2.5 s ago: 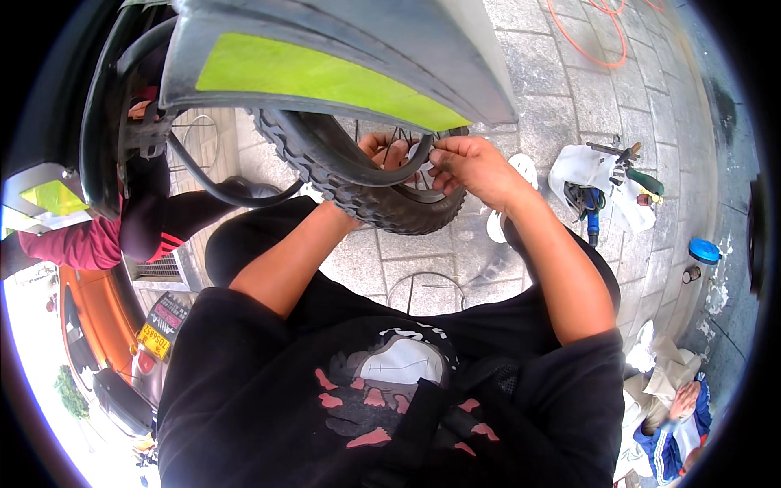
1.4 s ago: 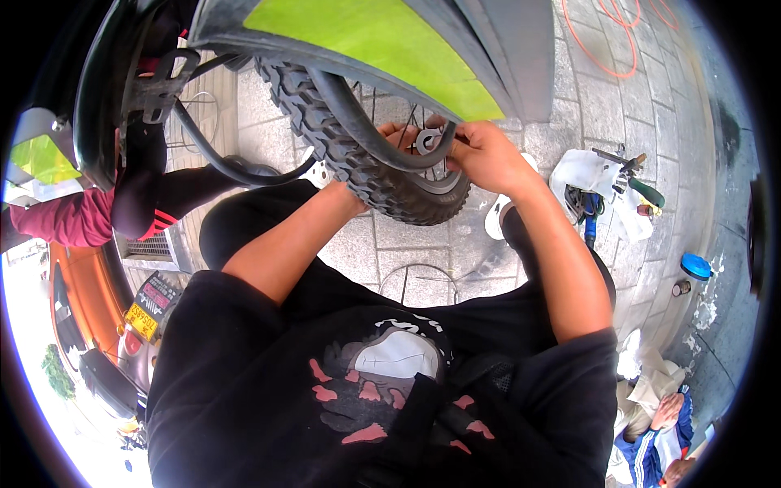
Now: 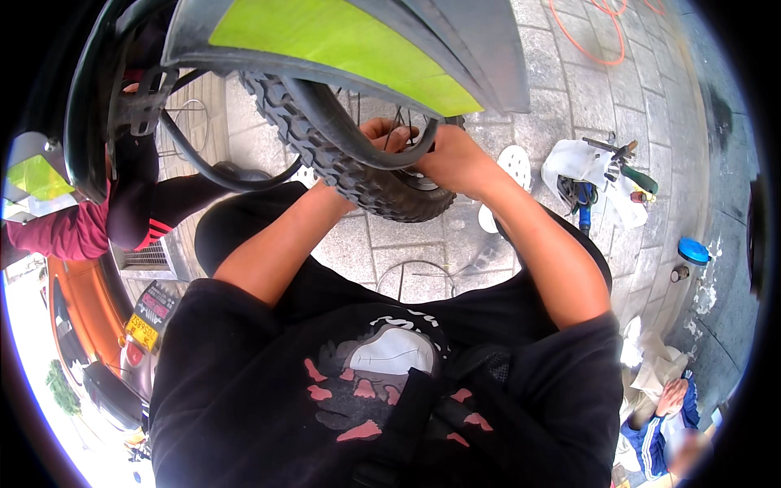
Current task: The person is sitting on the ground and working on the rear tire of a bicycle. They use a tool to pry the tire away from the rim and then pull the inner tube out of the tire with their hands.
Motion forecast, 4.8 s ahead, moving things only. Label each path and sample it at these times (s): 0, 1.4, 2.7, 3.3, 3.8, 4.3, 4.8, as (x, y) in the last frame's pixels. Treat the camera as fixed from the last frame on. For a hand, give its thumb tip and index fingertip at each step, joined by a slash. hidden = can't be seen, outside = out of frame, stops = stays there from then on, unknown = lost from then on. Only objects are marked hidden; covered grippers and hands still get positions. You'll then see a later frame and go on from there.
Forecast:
bicycle rear wheel with knobby tire: (348, 177) (363, 182) (359, 158) (380, 120) (404, 92) stops
small round metal spoke wrench: (416, 151) (410, 157) (406, 140) (426, 141) (453, 106) hidden hidden
left hand: (405, 131)/(411, 126) (381, 137)/(391, 115) (396, 125)/(402, 128) (415, 141)/(422, 129) (386, 127)/(394, 113) (209, 131)/(247, 114) (223, 128)/(259, 114)
right hand: (401, 158)/(406, 157) (400, 147)/(398, 157) (404, 153)/(422, 155) (412, 149)/(428, 153) (455, 102)/(453, 112) (463, 125)/(457, 121) (452, 138)/(452, 138)

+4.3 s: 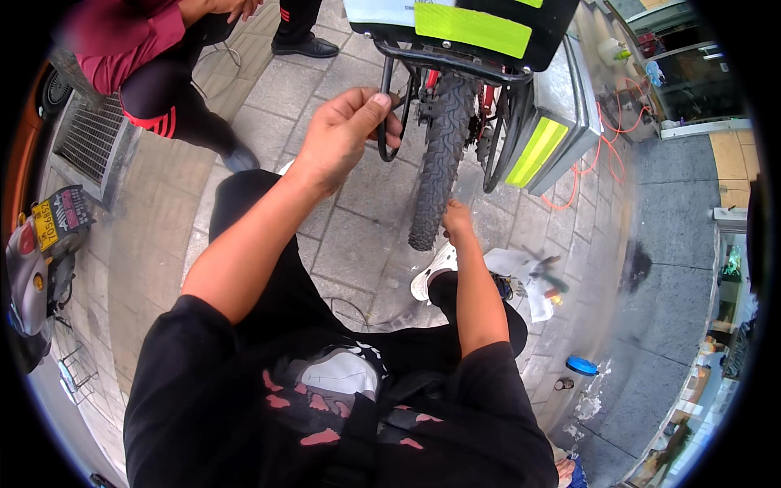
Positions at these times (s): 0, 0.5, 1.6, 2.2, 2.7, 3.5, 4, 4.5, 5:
bicycle rear wheel with knobby tire: (443, 159) (446, 161) (433, 167) (436, 169) (434, 168) (428, 167) (430, 153) (415, 180) (401, 166)
left hand: (382, 92)/(396, 104) (390, 98)/(403, 111) (405, 82)/(414, 95) (403, 82)/(410, 90) (397, 78)/(406, 86) (389, 67)/(411, 88) (360, 59)/(387, 86) (364, 162)/(369, 176) (414, 140)/(415, 130)
right hand: (442, 206)/(437, 202) (430, 211)/(429, 212) (527, 270)/(526, 274) (525, 267)/(524, 270) (526, 268)/(523, 267) (512, 252)/(512, 250) (404, 199)/(429, 197) (403, 233)/(419, 224) (415, 237)/(416, 226)

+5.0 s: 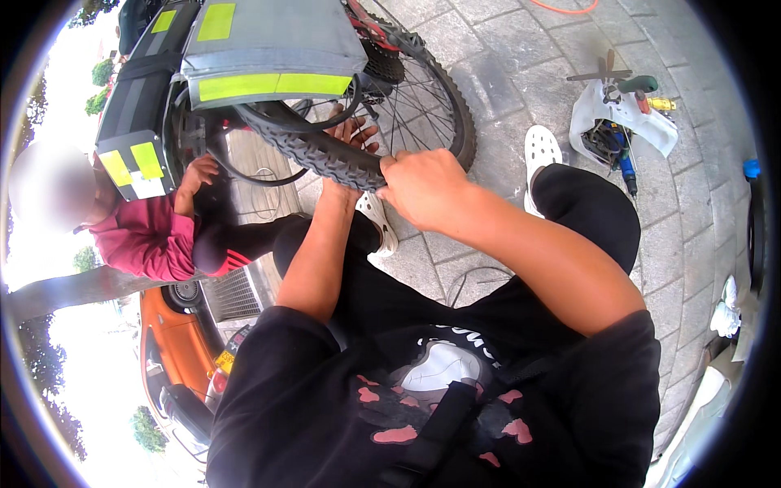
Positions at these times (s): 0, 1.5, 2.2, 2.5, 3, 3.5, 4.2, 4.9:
bicycle rear wheel with knobby tire: (342, 152) (352, 168) (372, 187) (376, 188) (380, 189) (378, 189) (373, 186) (359, 158)
left hand: (340, 123)/(342, 112) (393, 143)/(399, 147) (412, 131)/(423, 138) (417, 130)/(424, 138) (391, 123)/(403, 137) (375, 121)/(391, 134) (368, 119)/(381, 129) (382, 115)/(397, 122)
right hand: (401, 192)/(401, 180) (414, 140)/(418, 147) (418, 97)/(429, 105) (413, 96)/(422, 100) (408, 111)/(404, 104) (398, 113)/(392, 108) (394, 116)/(399, 122) (421, 113)/(426, 113)

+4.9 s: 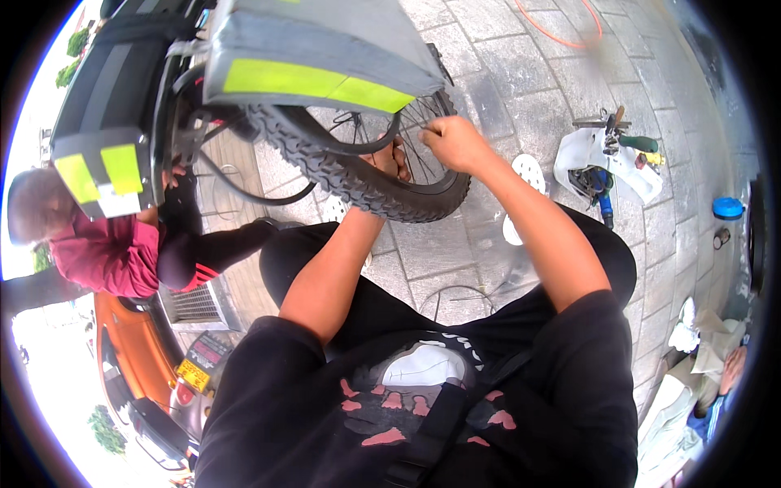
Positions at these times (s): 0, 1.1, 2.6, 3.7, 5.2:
bicycle rear wheel with knobby tire: (354, 177) (374, 135) (359, 167) (357, 179) (352, 177)
small round metal spoke wrench: hidden hidden (448, 166) (433, 174) (428, 169)
left hand: (386, 133)/(400, 143) (372, 121)/(388, 114) (410, 116)/(418, 115) (405, 116)/(407, 119) (397, 115)/(401, 119)
right hand: (426, 135)/(429, 135) (420, 167)/(428, 165) (455, 171)/(454, 170) (433, 171)/(428, 173) (429, 168)/(420, 160)

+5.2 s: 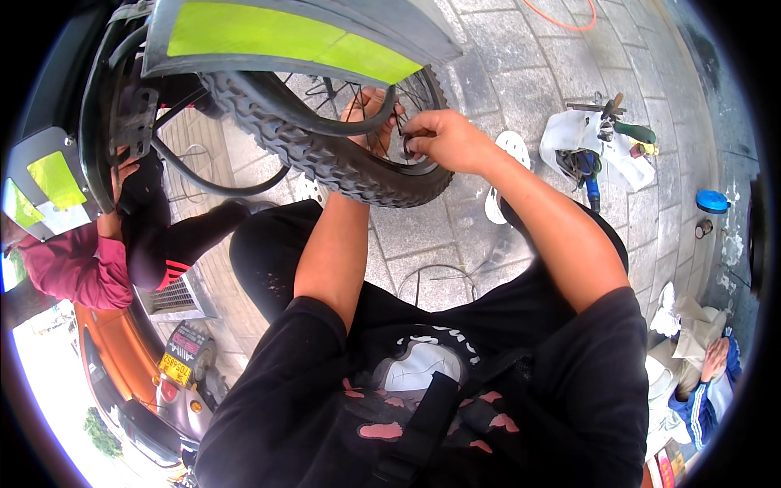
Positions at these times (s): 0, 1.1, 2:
small round metal spoke wrench: (411, 146) (395, 147) (391, 150)
right hand: (413, 146)/(403, 137) (395, 147)/(404, 154) (380, 128)/(397, 147)

